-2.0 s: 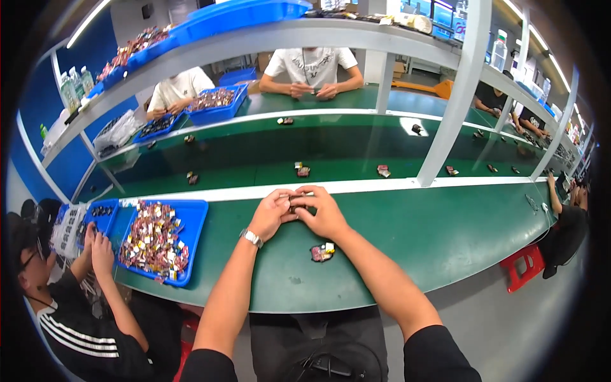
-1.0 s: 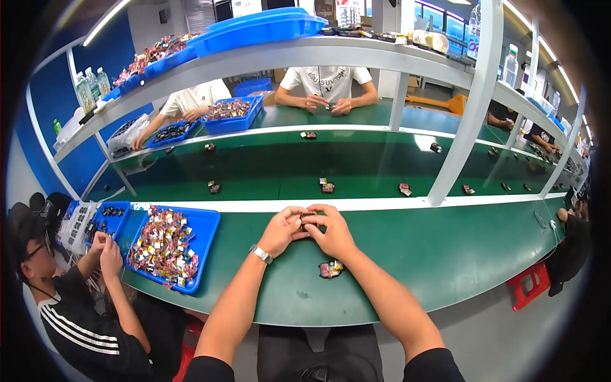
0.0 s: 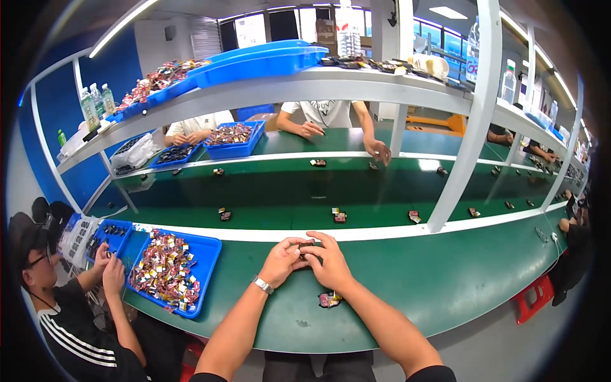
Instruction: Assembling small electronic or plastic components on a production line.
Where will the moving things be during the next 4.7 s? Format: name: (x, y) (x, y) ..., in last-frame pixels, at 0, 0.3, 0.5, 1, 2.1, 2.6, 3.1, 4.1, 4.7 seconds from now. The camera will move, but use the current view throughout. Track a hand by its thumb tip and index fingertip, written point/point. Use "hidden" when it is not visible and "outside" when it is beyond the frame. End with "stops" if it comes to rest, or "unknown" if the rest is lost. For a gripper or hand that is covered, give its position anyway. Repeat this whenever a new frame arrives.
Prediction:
small black housing with wired circuit board: (305, 252) (302, 253) (302, 253) (304, 255) hidden (419, 215) stops
small black housing with wired circuit board: (340, 217) (340, 217) (340, 217) (340, 217) (363, 215) (342, 243) (339, 268) (305, 245) (304, 249)
left hand: (300, 250)/(304, 242) (301, 249)/(307, 242) (300, 249)/(306, 242) (303, 250)/(308, 244) (301, 250)/(305, 242) (285, 242)/(294, 241) (285, 244)/(295, 241) (307, 254)/(310, 241) (308, 260)/(312, 244)
right hand: (308, 257)/(304, 250) (311, 253)/(309, 249) (309, 255)/(308, 249) (310, 253)/(309, 248) (355, 216)/(372, 213) (324, 250)/(330, 233) (305, 261)/(303, 243) (314, 254)/(316, 245) (317, 258)/(315, 254)

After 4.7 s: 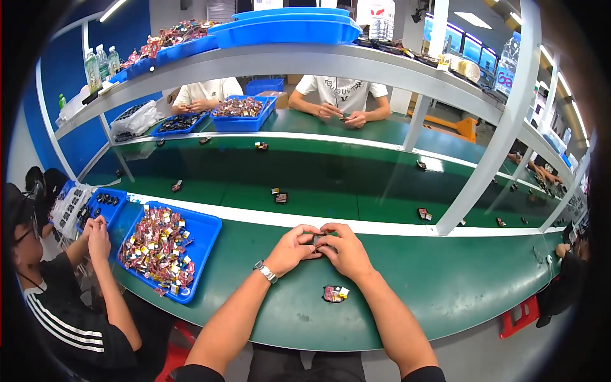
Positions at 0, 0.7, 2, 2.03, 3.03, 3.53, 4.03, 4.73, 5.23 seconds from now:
small black housing with wired circuit board: (319, 241) (326, 247) (342, 247) (342, 247) (321, 245) (322, 250) (324, 246) (460, 219) (460, 219)
small black housing with wired circuit board: (281, 197) (281, 197) (281, 197) (281, 197) (281, 197) (281, 197) (281, 197) (339, 199) (319, 247)
left hand: (313, 248)/(319, 232) (311, 246)/(317, 236) (309, 242)/(311, 235) (312, 242)/(313, 235) (310, 239)/(313, 231) (311, 239)/(315, 231) (310, 236)/(313, 225) stops
right hand: (323, 248)/(321, 243) (319, 253)/(317, 249) (316, 249)/(314, 242) (319, 249)/(317, 242) (318, 244)/(317, 238) (318, 242)/(319, 239) (317, 243)/(320, 231) (336, 204)/(349, 197) (326, 255)/(323, 231)

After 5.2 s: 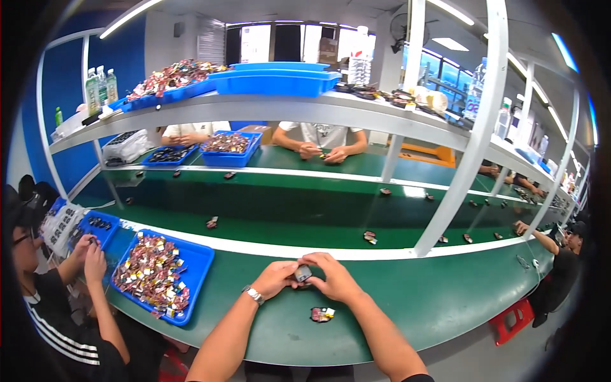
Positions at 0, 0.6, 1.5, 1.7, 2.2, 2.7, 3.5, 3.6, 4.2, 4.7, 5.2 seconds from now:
small black housing with wired circuit board: (303, 274) (307, 270) (313, 269) (313, 268) (312, 269) (313, 269) (307, 266) (307, 267) (305, 269) (312, 272) (333, 235)
left hand: (295, 262)/(304, 271) (295, 271)/(300, 261) (294, 271)/(297, 262) (294, 270)/(298, 262) (292, 268)/(295, 261) (291, 267)/(293, 259) (291, 267)/(295, 258) (291, 267)/(295, 258) (292, 268)/(296, 260) (289, 265)/(289, 259) (281, 256)/(281, 255)
right hand: (310, 280)/(305, 259) (303, 277)/(303, 273) (301, 274)/(300, 271) (300, 276)/(299, 271) (299, 275)/(297, 268) (297, 274)/(294, 267) (299, 270)/(299, 264) (300, 271)/(300, 266) (299, 268)/(301, 268) (297, 268)/(297, 261) (332, 229)/(340, 225)

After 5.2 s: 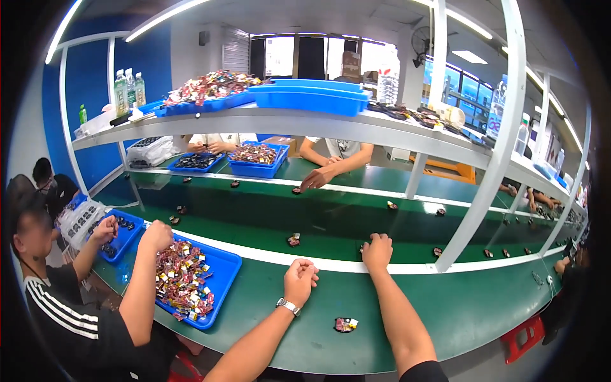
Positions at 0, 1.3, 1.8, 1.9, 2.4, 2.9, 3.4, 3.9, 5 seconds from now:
small black housing with wired circuit board: (365, 248) (448, 252) stops
small black housing with wired circuit board: (294, 240) (331, 282) stops
left hand: (311, 267)/(311, 266) (323, 280)/(329, 268) (322, 279)/(327, 269) (322, 280)/(328, 269) (321, 280)/(326, 270) (322, 281)/(327, 271) (323, 286)/(329, 274) (321, 285)/(329, 274) (319, 280)/(325, 273)
right hand: (361, 242)/(369, 239) (334, 285)/(338, 268) (334, 286)/(331, 276) (331, 283)/(331, 276) (332, 283)/(330, 277) (334, 284)/(333, 280) (333, 287)/(332, 282) (329, 290)/(328, 285) (325, 286)/(323, 280)

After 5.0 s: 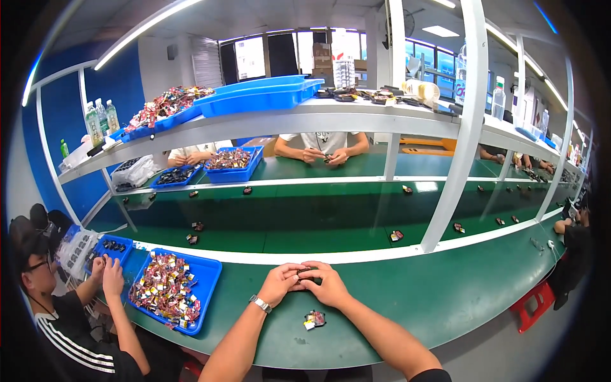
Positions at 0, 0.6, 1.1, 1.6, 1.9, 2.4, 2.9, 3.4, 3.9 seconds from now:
small black housing with wired circuit board: (305, 275) (308, 275) (306, 275) (306, 275) (302, 275) (325, 262) (352, 245) stops
small black housing with wired circuit board: (314, 320) (314, 320) (314, 320) (314, 320) (314, 320) (314, 320) (315, 300) (308, 283) (305, 283)
left hand: (298, 276)/(304, 268) (299, 275)/(305, 267) (299, 275)/(305, 268) (300, 276)/(306, 268) (300, 274)/(304, 265) (298, 272)/(303, 264) (309, 283)/(314, 284) (303, 276)/(311, 277) (299, 277)/(305, 269)
right hand: (305, 281)/(301, 276) (307, 278)/(305, 273) (306, 278)/(306, 274) (306, 278)/(307, 273) (304, 281)/(304, 271) (343, 254)/(351, 240) (324, 305)/(320, 284) (317, 288)/(309, 270) (330, 267)/(329, 253)

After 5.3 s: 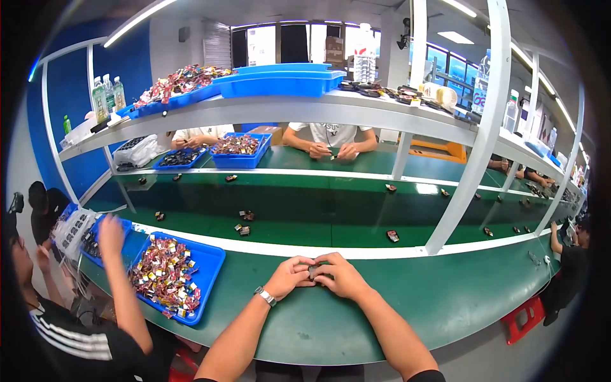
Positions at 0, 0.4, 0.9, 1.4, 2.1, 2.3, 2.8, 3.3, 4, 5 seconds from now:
small black housing with wired circuit board: (313, 272) (315, 273) (314, 272) (314, 271) (315, 270) (316, 270) (312, 267) (313, 267) hidden (378, 232)
small black housing with wired circuit board: (243, 229) (243, 229) (243, 229) (243, 229) (243, 229) (243, 229) (243, 229) (243, 229) (243, 229) (313, 275)
left hand: (309, 273)/(313, 263) (308, 275)/(313, 265) (306, 273)/(312, 264) (305, 270)/(310, 264) (305, 269)/(307, 263) (304, 269)/(307, 262) (304, 269)/(309, 260) (305, 268)/(309, 260) (288, 259)/(291, 253) (306, 267)/(316, 260)
right hand: (319, 280)/(318, 276) (315, 280)/(315, 276) (314, 276)/(312, 272) (313, 277)/(310, 272) (311, 275)/(309, 269) (310, 275)/(307, 270) (312, 273)/(312, 268) (312, 271)/(313, 265) (353, 232)/(361, 222) (322, 281)/(316, 259)

